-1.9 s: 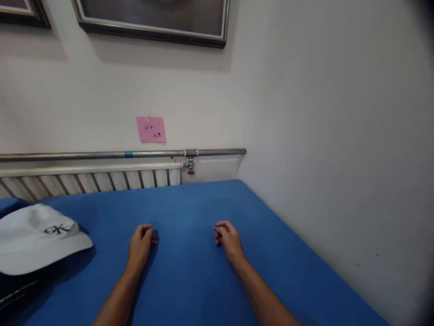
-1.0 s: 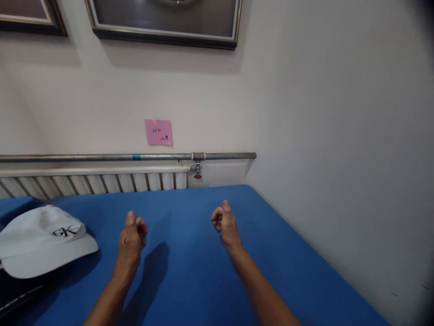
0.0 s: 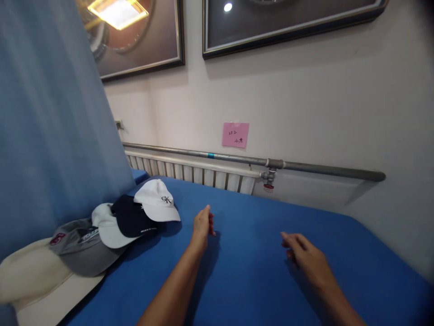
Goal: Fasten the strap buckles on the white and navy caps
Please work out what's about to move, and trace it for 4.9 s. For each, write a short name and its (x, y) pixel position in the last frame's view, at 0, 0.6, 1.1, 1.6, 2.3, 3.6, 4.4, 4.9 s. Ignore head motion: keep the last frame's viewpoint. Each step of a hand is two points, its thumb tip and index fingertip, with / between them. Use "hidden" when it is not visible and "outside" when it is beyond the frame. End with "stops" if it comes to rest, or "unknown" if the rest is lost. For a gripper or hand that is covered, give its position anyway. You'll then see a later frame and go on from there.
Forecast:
white CK baseball cap: (157, 200) (156, 199) (268, 266) (249, 276) (252, 293) (250, 310) (257, 315) (271, 293)
left hand: (208, 204)/(213, 215) (169, 212)/(168, 210) (224, 246)/(224, 244) (218, 245)/(213, 241) (234, 253)/(235, 235) (240, 295)/(246, 314) (255, 311)/(257, 301) (237, 267)/(237, 267)
right hand: (280, 232)/(282, 245) (278, 287)/(271, 285) (306, 283)/(302, 273) (331, 289)/(314, 275) (321, 303)/(303, 295) outside outside (360, 325)/outside

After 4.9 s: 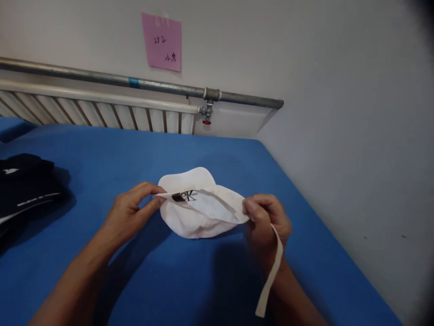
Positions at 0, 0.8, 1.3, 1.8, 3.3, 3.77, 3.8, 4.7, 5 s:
white CK baseball cap: (198, 205) (184, 207) (184, 208) (186, 210) (191, 213) (190, 215) (190, 215) (191, 220) (187, 219)
left hand: (163, 198)/(166, 197) (173, 218)/(177, 217) (179, 214)/(181, 217) (177, 210)/(175, 212) (187, 214)/(181, 218) (189, 219)/(182, 221) (189, 218)/(182, 220) (167, 191)/(180, 218) (165, 197)/(179, 225)
right hand: (248, 201)/(246, 209) (205, 212)/(199, 203) (195, 222)/(198, 224) (197, 209)/(198, 217) (192, 219)/(194, 225) (195, 222)/(194, 225) (197, 222)/(195, 224) (201, 234)/(198, 225) (183, 249)/(184, 239)

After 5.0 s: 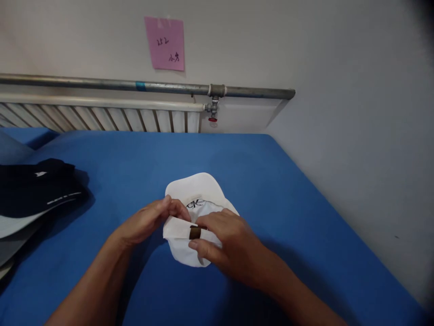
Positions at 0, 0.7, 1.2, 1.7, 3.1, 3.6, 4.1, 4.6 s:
left hand: (172, 194)/(188, 221) (196, 241)/(190, 234) (197, 239)/(190, 238) (195, 229)/(188, 240) (192, 218)/(182, 219) (192, 218)/(187, 220) (192, 218)/(187, 229) (194, 220)/(189, 214)
right hand: (192, 245)/(193, 235) (195, 238)/(199, 241) (195, 240)/(193, 237) (195, 241)/(198, 245) (196, 228)/(197, 223) (198, 227)/(200, 225) (199, 225)/(201, 227) (199, 225)/(196, 222)

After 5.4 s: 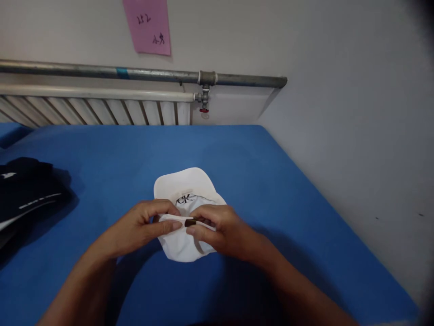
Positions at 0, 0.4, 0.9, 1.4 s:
white CK baseball cap: (187, 211) (185, 216) (160, 240) (176, 217)
left hand: (180, 222)/(179, 227) (158, 216)/(157, 221) (91, 207)/(97, 223) (124, 179)/(130, 164)
right hand: (189, 231)/(192, 231) (218, 225)/(216, 221) (210, 215)/(200, 207) (215, 200)/(209, 194)

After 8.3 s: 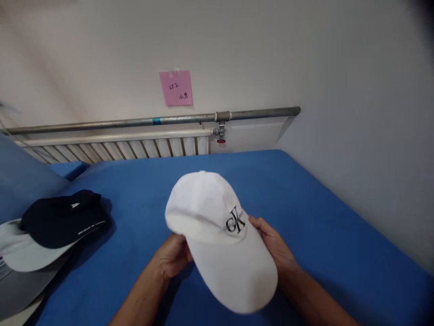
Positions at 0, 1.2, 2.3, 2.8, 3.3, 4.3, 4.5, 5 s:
white CK baseball cap: (218, 235) (205, 213) (212, 231) (209, 235) (205, 237) (198, 252) (198, 249) (200, 242)
left hand: (202, 225)/(210, 226) (205, 237)/(204, 224) (202, 225)/(202, 229) (196, 232)/(194, 232) (189, 232)/(188, 229) (183, 222)/(183, 218) (181, 221)/(181, 216) (185, 219)/(179, 210)
right hand: (243, 219)/(237, 218) (229, 242)/(225, 222) (234, 233)/(229, 228) (230, 234)/(229, 234) unknown

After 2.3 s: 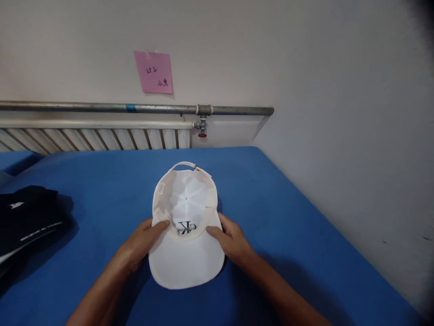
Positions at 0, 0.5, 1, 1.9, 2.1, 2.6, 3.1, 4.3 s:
white CK baseball cap: (186, 225) (183, 230) (179, 231) (170, 248) (170, 245) (171, 237) (171, 237) (170, 245)
left hand: (175, 220)/(176, 223) (170, 228)/(168, 227) (162, 227)/(162, 225) (156, 218)/(156, 214) (153, 217)/(153, 212) (156, 215)/(151, 205) (150, 216)/(148, 207) (151, 212)/(147, 207)

